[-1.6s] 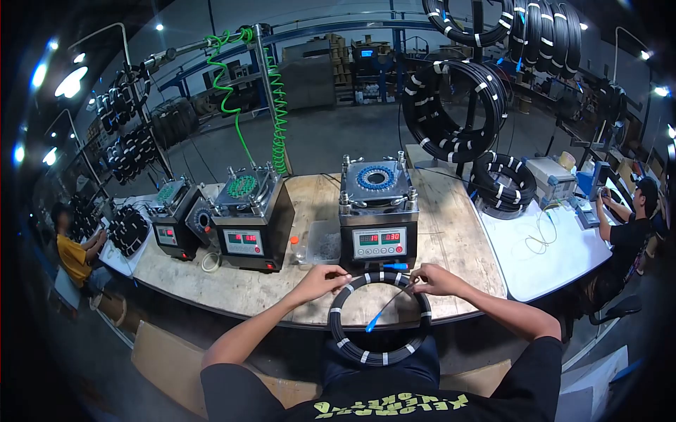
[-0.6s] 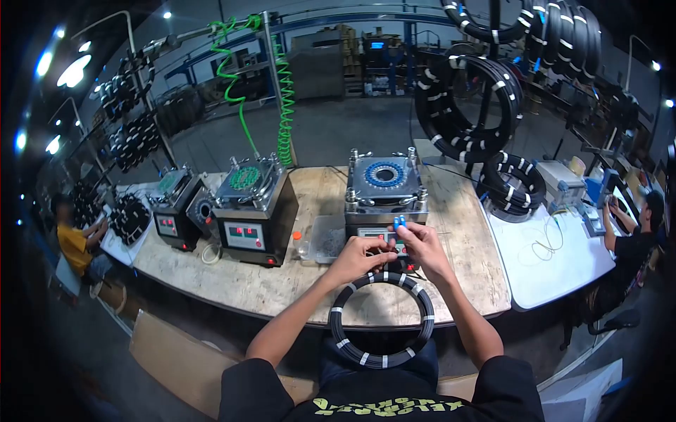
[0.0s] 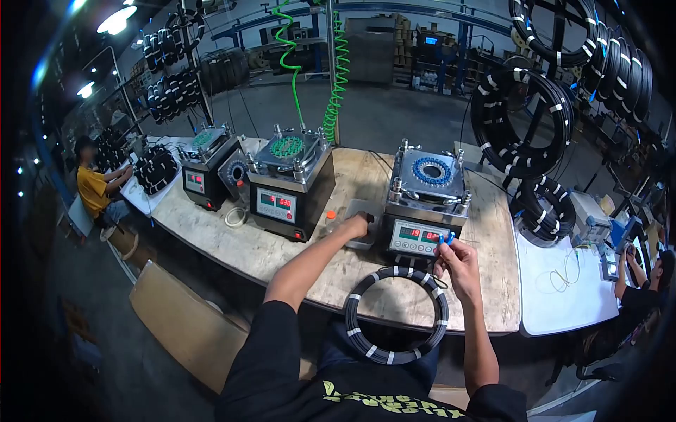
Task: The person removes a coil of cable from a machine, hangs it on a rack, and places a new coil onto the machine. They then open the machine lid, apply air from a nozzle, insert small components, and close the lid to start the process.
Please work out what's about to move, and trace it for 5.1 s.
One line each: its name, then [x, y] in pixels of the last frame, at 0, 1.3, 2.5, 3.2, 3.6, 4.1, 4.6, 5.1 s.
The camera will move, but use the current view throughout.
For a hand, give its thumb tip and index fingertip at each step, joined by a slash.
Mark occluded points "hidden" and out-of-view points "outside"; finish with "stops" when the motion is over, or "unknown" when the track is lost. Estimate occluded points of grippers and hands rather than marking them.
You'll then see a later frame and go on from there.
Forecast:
left hand: [363, 230]/[369, 221] [425, 235]/[428, 229] [374, 200]/[379, 198] [368, 234]/[366, 227] [361, 227]/[361, 223] [379, 222]/[382, 220] [424, 247]/[429, 241] [424, 251]/[432, 245]
right hand: [443, 244]/[433, 246] [436, 254]/[430, 249] [429, 260]/[422, 257] [442, 257]/[435, 256] [442, 258]/[435, 257] [435, 258]/[429, 256] [428, 260]/[424, 257] [427, 264]/[423, 259]

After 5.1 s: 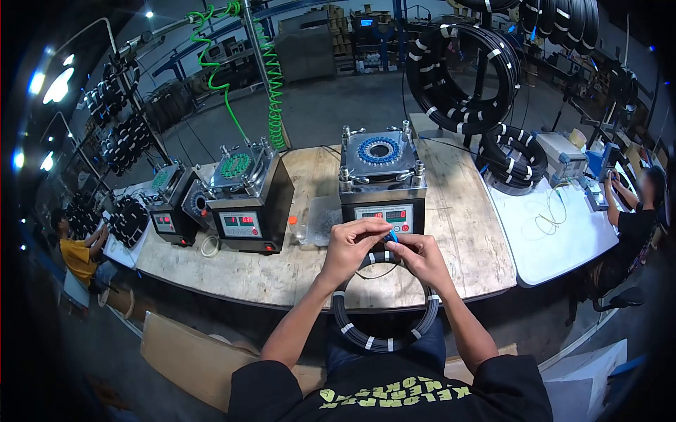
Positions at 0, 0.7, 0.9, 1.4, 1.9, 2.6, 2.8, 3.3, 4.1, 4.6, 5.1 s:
black cable coil with white tape and blue connectors: [386, 301] [386, 302] [387, 304] [388, 302] [386, 303] [385, 300] [390, 302] [459, 177] outside outside outside
left hand: [382, 235]/[388, 226] [378, 240]/[393, 230] [373, 234]/[386, 221] [356, 305]/[359, 295] [350, 302]/[335, 281] [349, 300]/[331, 274] [352, 308]/[345, 287] [374, 197]/[356, 138] outside outside outside
right hand: [390, 246]/[386, 242] [390, 244]/[384, 245] [388, 241]/[381, 244] [391, 303]/[386, 296] [422, 280]/[422, 267] [416, 300]/[432, 271] [427, 298]/[436, 271] [530, 198]/[551, 135] unknown

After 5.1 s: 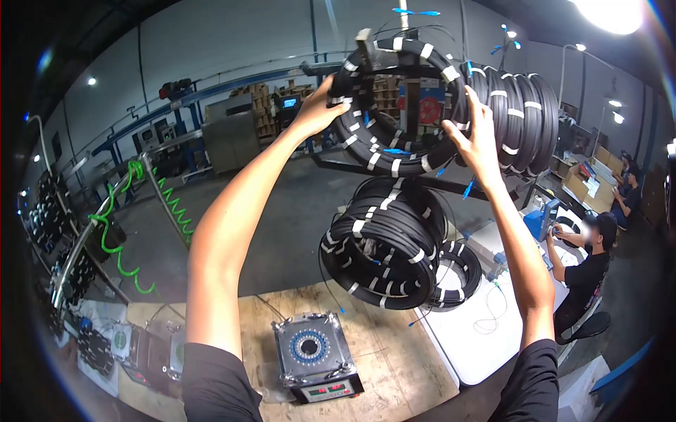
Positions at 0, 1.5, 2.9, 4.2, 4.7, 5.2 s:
black cable coil with white tape and blue connectors: [399, 108] hidden hidden hidden [163, 223] [163, 223]
black cable coil with white tape and blue connectors: hidden hidden [63, 318] [124, 362] [124, 365] [129, 365]
left hand: [349, 106]/[340, 74] [121, 400]/[122, 383] [58, 312]/[58, 313] [111, 349]/[113, 346] stops
right hand: [446, 125]/[469, 88] [136, 375]/[129, 368] [89, 331]/[88, 328] [133, 361]/[136, 355] [132, 363]/[136, 356] [130, 350]/[135, 345]

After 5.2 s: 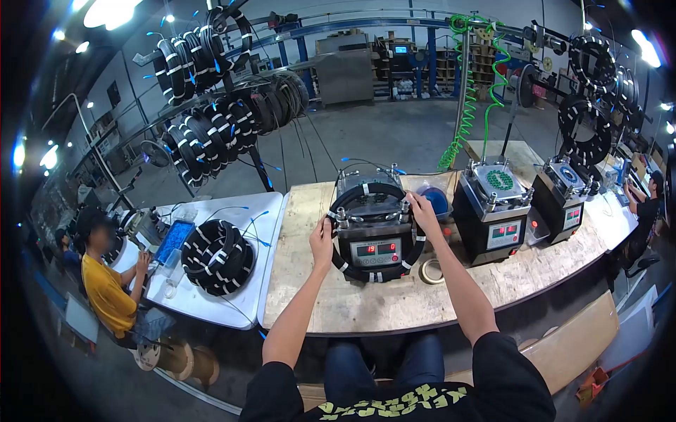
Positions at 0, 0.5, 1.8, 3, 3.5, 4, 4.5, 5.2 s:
black cable coil with white tape and blue connectors: [376, 232] [374, 231] [374, 231] [374, 230] [375, 229] [392, 228] [395, 227] [375, 229]
left hand: [326, 220]/[329, 215] [358, 164]/[353, 143] [376, 192]/[382, 203] [382, 200]/[382, 212] [373, 199]/[375, 209] [367, 200]/[368, 198] [365, 210]/[369, 208] [364, 217]/[375, 198]
right hand: [409, 195]/[407, 193] [369, 156]/[376, 141] [391, 159]/[397, 166] [390, 174]/[393, 178] [442, 145]/[440, 148] [519, 221]/[520, 226] [551, 209]/[555, 201] [375, 208]/[379, 210]

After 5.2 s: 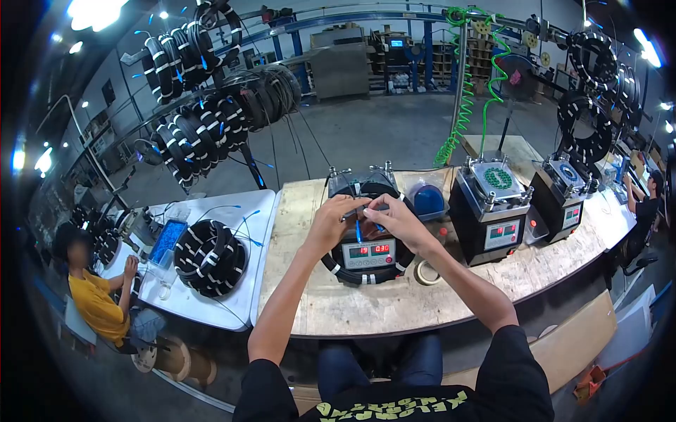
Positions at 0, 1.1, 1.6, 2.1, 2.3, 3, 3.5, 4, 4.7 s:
left hand: [355, 219]/[366, 200] [341, 189]/[350, 178] [342, 168]/[354, 146] [340, 170]/[350, 165] [338, 171]/[343, 168] [350, 170]/[351, 169] [351, 172]/[351, 171] [355, 176]/[351, 175] [356, 178]/[355, 174]
right hand: [366, 211]/[371, 212] [366, 221]/[368, 198] [397, 192]/[394, 186] [408, 177]/[408, 172] [401, 161]/[401, 163] [368, 175]/[371, 173] [366, 178]/[368, 173] [365, 181]/[369, 176] [371, 172]/[371, 172]

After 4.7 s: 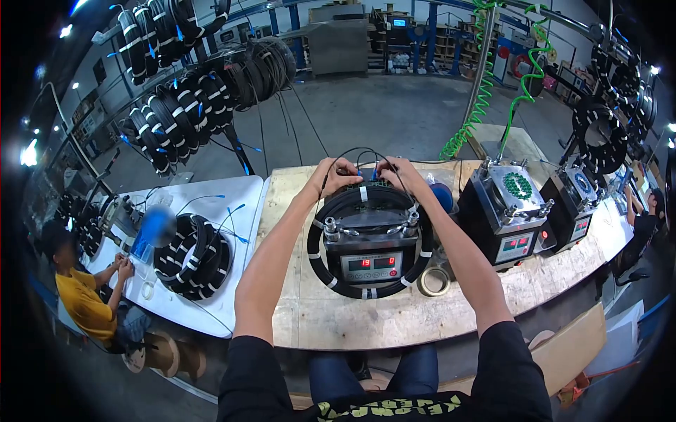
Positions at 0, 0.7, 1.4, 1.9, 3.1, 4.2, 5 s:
left hand: [361, 177]/[358, 172] [312, 218]/[319, 213] [318, 211]/[321, 204] [317, 209]/[314, 195] [335, 220]/[331, 206] [335, 220]/[332, 207] [315, 176]/[314, 170]
right hand: [379, 170]/[378, 170] [423, 196]/[424, 214] [429, 202]/[424, 211] [418, 177]/[413, 179] [410, 156]/[405, 151] [401, 149]/[400, 146] [408, 212]/[418, 195]

